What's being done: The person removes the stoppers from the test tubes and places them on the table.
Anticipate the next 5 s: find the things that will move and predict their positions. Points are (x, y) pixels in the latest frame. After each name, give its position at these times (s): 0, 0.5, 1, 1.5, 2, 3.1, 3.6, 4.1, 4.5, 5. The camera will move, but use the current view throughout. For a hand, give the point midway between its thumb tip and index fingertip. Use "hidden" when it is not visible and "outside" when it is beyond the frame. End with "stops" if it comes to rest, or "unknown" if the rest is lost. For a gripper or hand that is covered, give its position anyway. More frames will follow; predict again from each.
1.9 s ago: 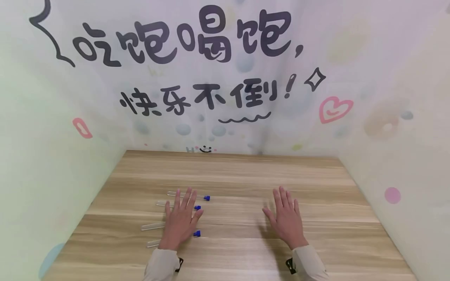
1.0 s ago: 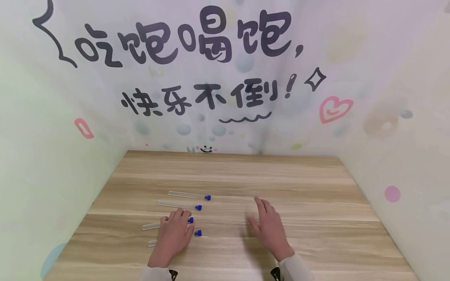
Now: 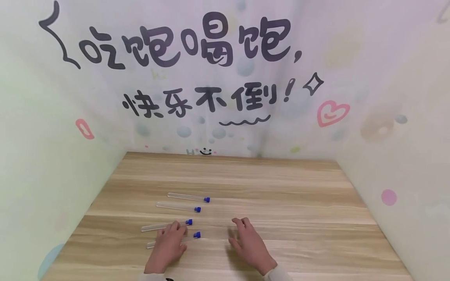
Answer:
clear test tube: (172, 240) (177, 243) (195, 242) (203, 242) (209, 241) (215, 245) (214, 247) (211, 244) (201, 244) (186, 251)
blue stopper: (197, 235) (204, 237) (222, 240) (231, 241) (238, 240) (244, 246) (244, 244) (242, 242) (251, 237) (267, 242)
left hand: (187, 241) (194, 241) (212, 241) (220, 241) (226, 241) (230, 246) (229, 246) (226, 244) (217, 244) (203, 250)
right hand: (230, 229) (228, 232) (226, 236) (228, 244) (235, 243) (242, 248) (241, 245) (240, 243) (248, 239) (264, 244)

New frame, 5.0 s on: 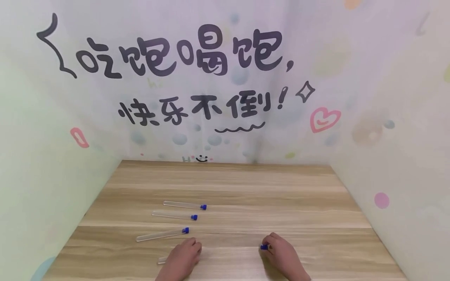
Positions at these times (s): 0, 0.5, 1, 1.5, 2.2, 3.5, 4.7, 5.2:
blue stopper: (264, 247) (269, 257) stops
clear test tube: (160, 235) (160, 235) (160, 235) (160, 235) (160, 235) (161, 238) (194, 225) (201, 225)
blue stopper: (186, 230) (186, 230) (186, 230) (186, 230) (186, 230) (186, 233) (220, 221) (227, 225)
left hand: (200, 257) (196, 261) (198, 261) (200, 259) (187, 233) (167, 235) (202, 223) (209, 225)
right hand: (261, 250) (266, 259) (265, 261) (262, 260) (258, 237) (248, 226) (247, 221) (245, 221)

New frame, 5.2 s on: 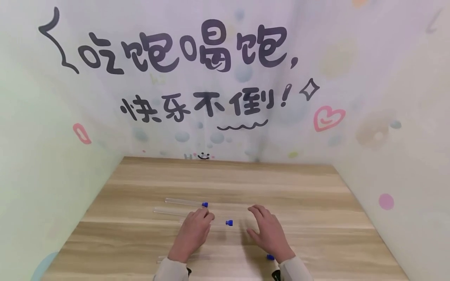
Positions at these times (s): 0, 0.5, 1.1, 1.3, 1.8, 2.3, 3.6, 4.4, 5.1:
clear test tube: (203, 223) (209, 224) (215, 226) (215, 226) (216, 227) (217, 226) (215, 230) (198, 230) (187, 234)
blue stopper: (229, 223) (236, 225) (242, 227) (243, 226) (244, 228) (244, 226) (243, 230) (258, 226) (266, 233)
left hand: (211, 223) (216, 224) (223, 225) (223, 225) (225, 227) (224, 225) (222, 229) (206, 227) (192, 229)
right hand: (247, 219) (244, 220) (242, 224) (242, 227) (242, 231) (242, 227) (241, 232) (256, 228) (265, 235)

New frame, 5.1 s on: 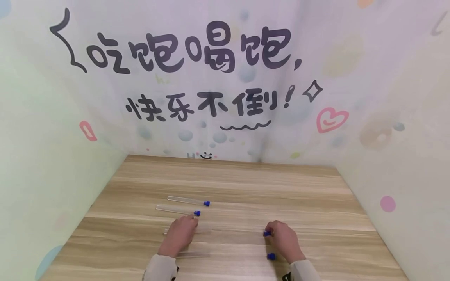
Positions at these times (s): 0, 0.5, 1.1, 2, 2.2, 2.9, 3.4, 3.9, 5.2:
clear test tube: (175, 211) (175, 211) (175, 211) (175, 211) (175, 211) (176, 210) (177, 213) (181, 211) (206, 209)
blue stopper: (197, 213) (197, 213) (197, 213) (197, 213) (197, 213) (197, 212) (198, 215) (204, 211) (229, 211)
left hand: (193, 228) (193, 229) (197, 229) (196, 215) (197, 213) (192, 213) (193, 215) (199, 210) (223, 210)
right hand: (266, 235) (265, 236) (263, 234) (259, 221) (258, 220) (254, 214) (254, 212) (249, 211) (232, 211)

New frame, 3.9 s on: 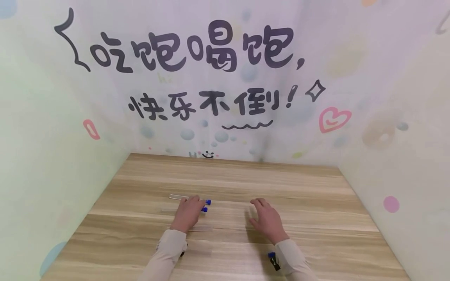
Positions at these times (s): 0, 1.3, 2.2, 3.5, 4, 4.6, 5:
clear test tube: (182, 210) (207, 208) (211, 210) (212, 210) (211, 211) (210, 211) (203, 211)
blue stopper: (205, 210) (230, 211) (235, 213) (238, 211) (237, 213) (237, 213) (244, 210)
left hand: (200, 209) (224, 209) (226, 213) (224, 209) (223, 210) (222, 211) (217, 209)
right hand: (250, 210) (232, 211) (234, 216) (237, 213) (235, 215) (234, 214) (241, 211)

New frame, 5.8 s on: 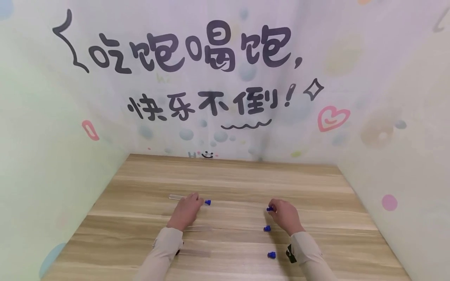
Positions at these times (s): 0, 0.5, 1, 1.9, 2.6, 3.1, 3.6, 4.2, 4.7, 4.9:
clear test tube: (187, 199) (187, 199) (187, 199) (187, 199) (189, 199) (191, 201) (204, 196) (216, 196) (221, 201) (222, 202)
blue stopper: (207, 202) (207, 202) (207, 202) (207, 202) (209, 202) (211, 202) (224, 198) (236, 198) (242, 203) (243, 205)
left hand: (197, 206) (195, 208) (196, 209) (191, 194) (189, 197) (189, 200) (201, 195) (210, 195) (215, 201) (216, 201)
right hand: (268, 211) (266, 215) (265, 214) (247, 199) (230, 198) (224, 201) (223, 199) (232, 200) (238, 206) (239, 208)

